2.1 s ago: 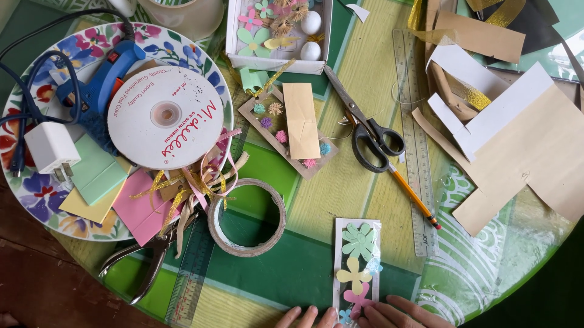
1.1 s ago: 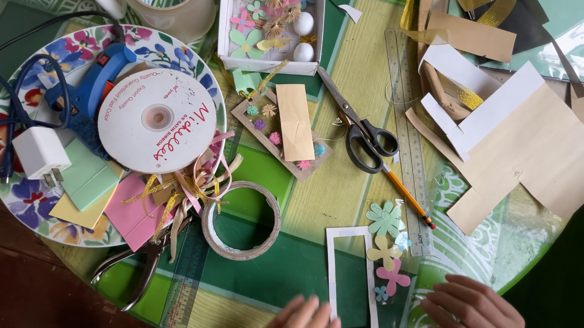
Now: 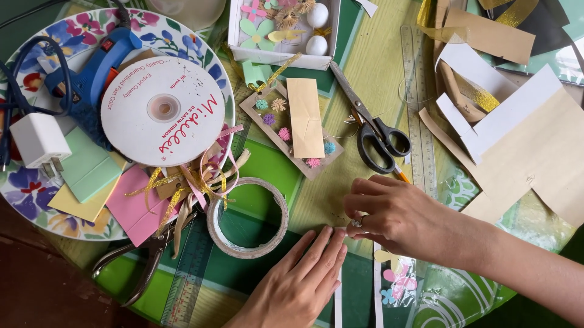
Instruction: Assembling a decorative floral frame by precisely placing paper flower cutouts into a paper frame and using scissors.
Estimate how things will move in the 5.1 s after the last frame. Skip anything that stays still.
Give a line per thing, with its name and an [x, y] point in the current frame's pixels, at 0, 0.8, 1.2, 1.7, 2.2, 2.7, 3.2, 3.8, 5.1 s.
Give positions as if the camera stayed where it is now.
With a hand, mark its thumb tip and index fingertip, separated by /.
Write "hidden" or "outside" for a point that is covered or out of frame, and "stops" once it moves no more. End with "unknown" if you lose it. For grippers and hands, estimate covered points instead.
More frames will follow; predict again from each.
white rectangular paper frame: [359, 282] [358, 281] [360, 282] [384, 289] [382, 293] [367, 222] [362, 222] [366, 218] [362, 221]
brown-framed bookmark with small spiky flowers: [289, 129] [289, 129] [289, 129] [289, 129] [289, 129] [289, 129] [273, 113] [278, 110] [278, 110]
tan paper rectangle: [305, 118] [305, 118] [305, 118] [305, 118] [305, 118] [305, 118] [281, 105] stops
left hand: [343, 278]/[345, 246] [343, 279]/[344, 246] [347, 285]/[334, 253] [353, 314]/[340, 271] [353, 318]/[340, 271] [343, 247]/[320, 209] [343, 244]/[324, 198] [341, 234]/[324, 194] [341, 233]/[329, 192]
right hand: [344, 242]/[356, 237] [347, 237]/[367, 239] [354, 243]/[354, 242] [344, 266]/[342, 255] [339, 264]/[341, 260] [327, 191]/[320, 182] [327, 156]/[308, 138] [329, 183]/[324, 174] [322, 186]/[332, 191]

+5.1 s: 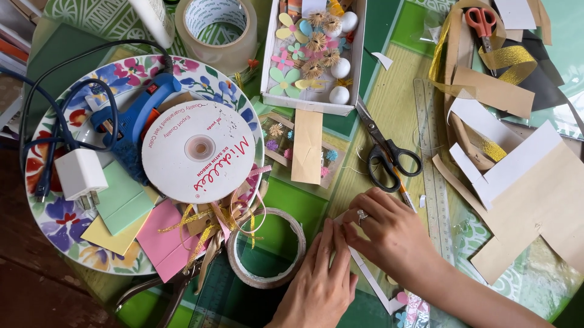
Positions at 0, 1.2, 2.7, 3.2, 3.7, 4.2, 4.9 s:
white rectangular paper frame: [375, 258] [377, 255] [378, 259] [376, 260] [374, 257] [377, 259] [364, 269]
clear plastic strip with pastel paper flowers: [403, 284] [403, 284] [403, 284] [403, 284] [403, 284] [403, 284] [421, 302]
right hand: [340, 223]/[349, 229] [347, 216]/[350, 215] [350, 206]/[350, 208] [342, 224]/[345, 222] [411, 192]/[413, 187] [416, 317]/[421, 261] [421, 323]/[417, 292]

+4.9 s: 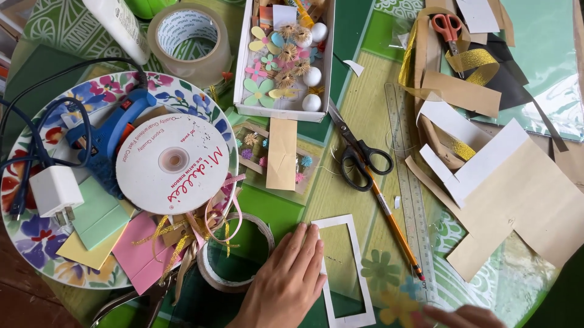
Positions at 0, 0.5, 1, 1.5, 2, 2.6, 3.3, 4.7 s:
clear plastic strip with pastel paper flowers: [393, 301] [383, 296] [381, 275] [384, 276] [343, 272] [344, 273] [345, 276] [345, 271]
right hand: [403, 324]/[398, 292] outside/[383, 314] [388, 312]/[380, 274] [399, 321]/[390, 275] [365, 300]/[346, 268] [366, 311]/[346, 269] [366, 308]/[345, 271] [370, 327]/[347, 288]

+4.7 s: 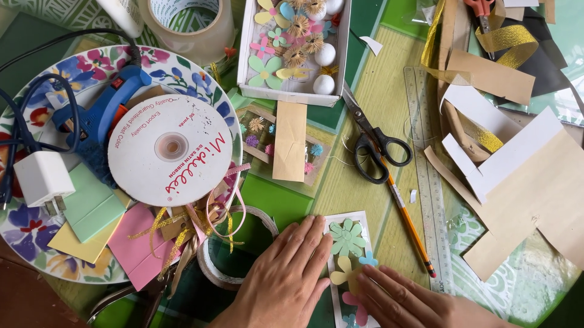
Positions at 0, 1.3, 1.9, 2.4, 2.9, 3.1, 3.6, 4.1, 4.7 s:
white rectangular paper frame: [350, 272] [354, 273] [349, 259] stops
clear plastic strip with pastel paper flowers: [352, 273] [378, 258] [368, 290] [356, 284] [356, 270] [352, 262] [358, 244] [350, 254] [348, 260]
left hand: [333, 280]/[331, 234] [336, 280]/[329, 241] [346, 293]/[340, 254] [349, 275]/[350, 264] [346, 273]/[336, 264] [336, 267]/[331, 270] [343, 237]/[340, 240] [330, 232]/[327, 242] [319, 228]/[313, 236]
right hand: outside/[353, 289] [382, 265]/[371, 232] [404, 297]/[379, 289] [362, 305]/[363, 304] unknown

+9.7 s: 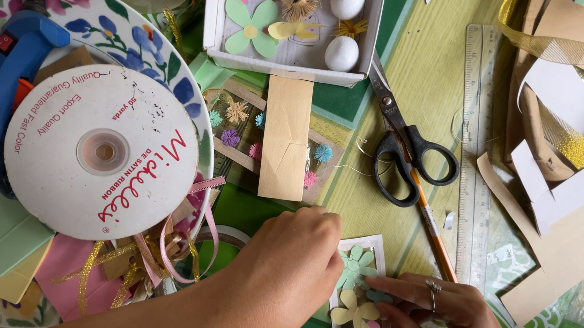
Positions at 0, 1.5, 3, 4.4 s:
white rectangular paper frame: [360, 291] [360, 291] [360, 291] [360, 304]
clear plastic strip with pastel paper flowers: [357, 299] [357, 298] [359, 308] [371, 325]
left hand: [324, 247]/[313, 263] [326, 248]/[316, 262] [325, 281]/[371, 236] outside/[377, 319]
right hand: [373, 317]/[365, 283] [374, 315]/[366, 284] [383, 312]/[379, 292] outside

